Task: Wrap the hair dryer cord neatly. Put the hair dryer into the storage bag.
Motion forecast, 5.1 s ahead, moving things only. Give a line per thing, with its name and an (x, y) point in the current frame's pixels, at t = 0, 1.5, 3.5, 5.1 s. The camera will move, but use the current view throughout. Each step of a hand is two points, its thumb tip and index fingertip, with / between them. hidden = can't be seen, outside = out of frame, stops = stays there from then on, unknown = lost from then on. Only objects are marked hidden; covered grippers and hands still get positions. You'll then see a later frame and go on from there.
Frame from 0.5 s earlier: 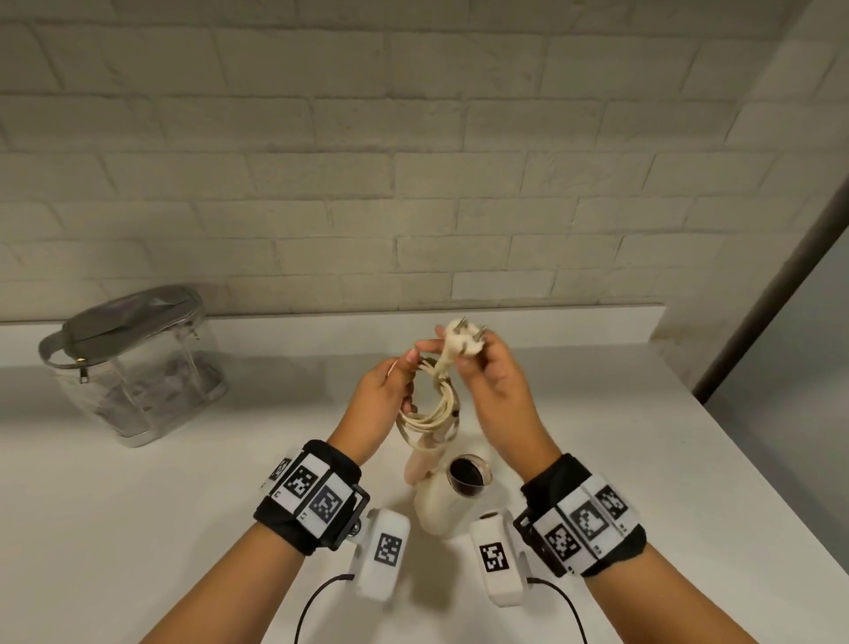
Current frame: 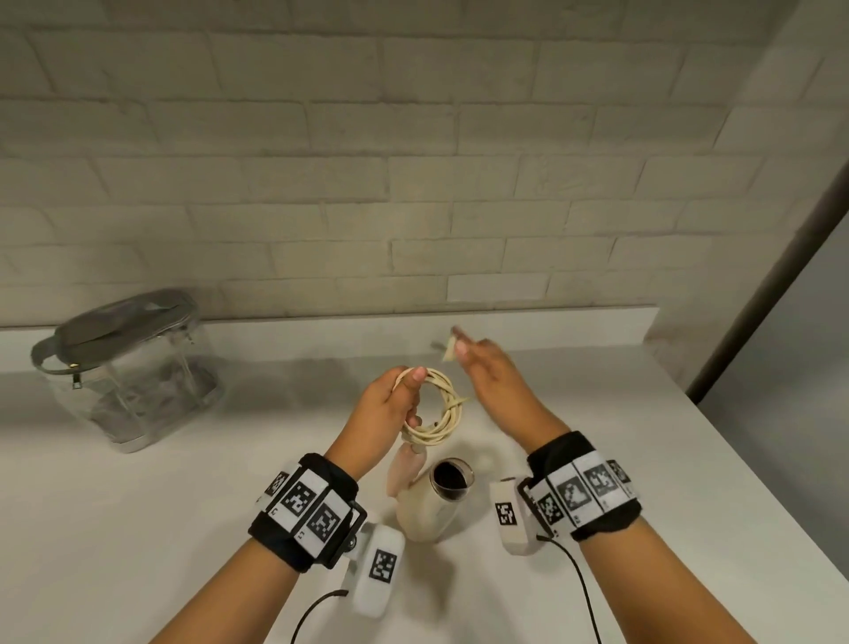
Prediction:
cream and pink hair dryer with cord: (430, 495) (432, 493) (498, 496) (498, 496)
left hand: (422, 367)/(426, 392) (426, 356)/(430, 375) unknown
right hand: (454, 344)/(446, 328) (468, 334)/(471, 319) unknown

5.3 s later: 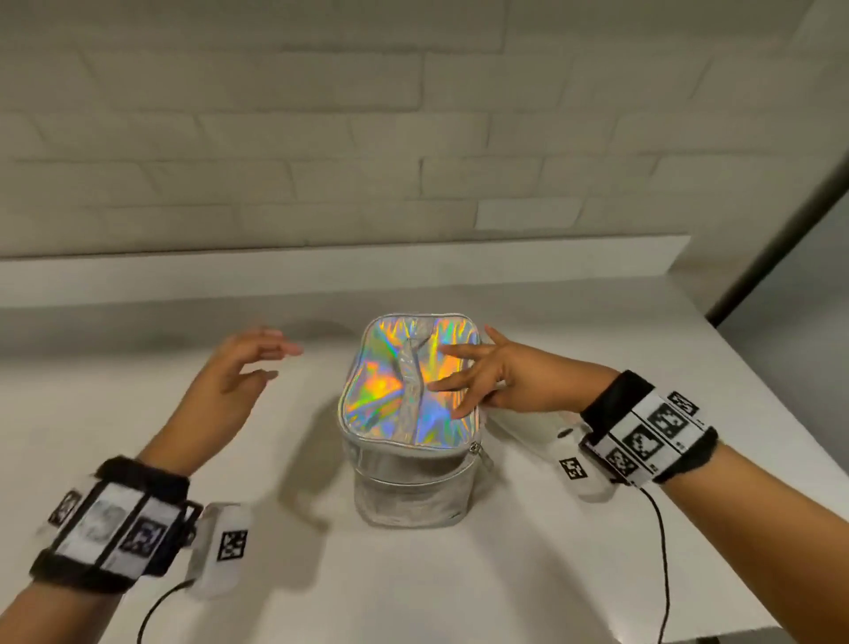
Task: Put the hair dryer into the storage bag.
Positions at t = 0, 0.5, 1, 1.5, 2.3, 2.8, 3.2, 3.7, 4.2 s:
cream and pink hair dryer with cord: (531, 428) (531, 428) (531, 428) (532, 403) (463, 338) (423, 428) (428, 440) (434, 455) (440, 470)
clear storage bag with holographic lid: (411, 420) (463, 432) (475, 433) (459, 424) (446, 445) (457, 438) (471, 441) (465, 446) (440, 419)
left hand: (260, 381)/(300, 355) (364, 438)/(398, 394) (401, 282)/(367, 325) (336, 281)/(346, 338) (344, 262)/(364, 291) (358, 304)/(379, 306) (427, 508)/(451, 466) (385, 384)/(417, 372) (340, 409)/(337, 427)
right hand: (475, 404)/(447, 413) (521, 335)/(499, 313) (542, 438)/(578, 400) (540, 436)/(564, 416) (436, 411)/(445, 335) (448, 465)/(435, 414) (525, 311)/(518, 312) (473, 355)/(464, 354) (471, 323)/(488, 345)

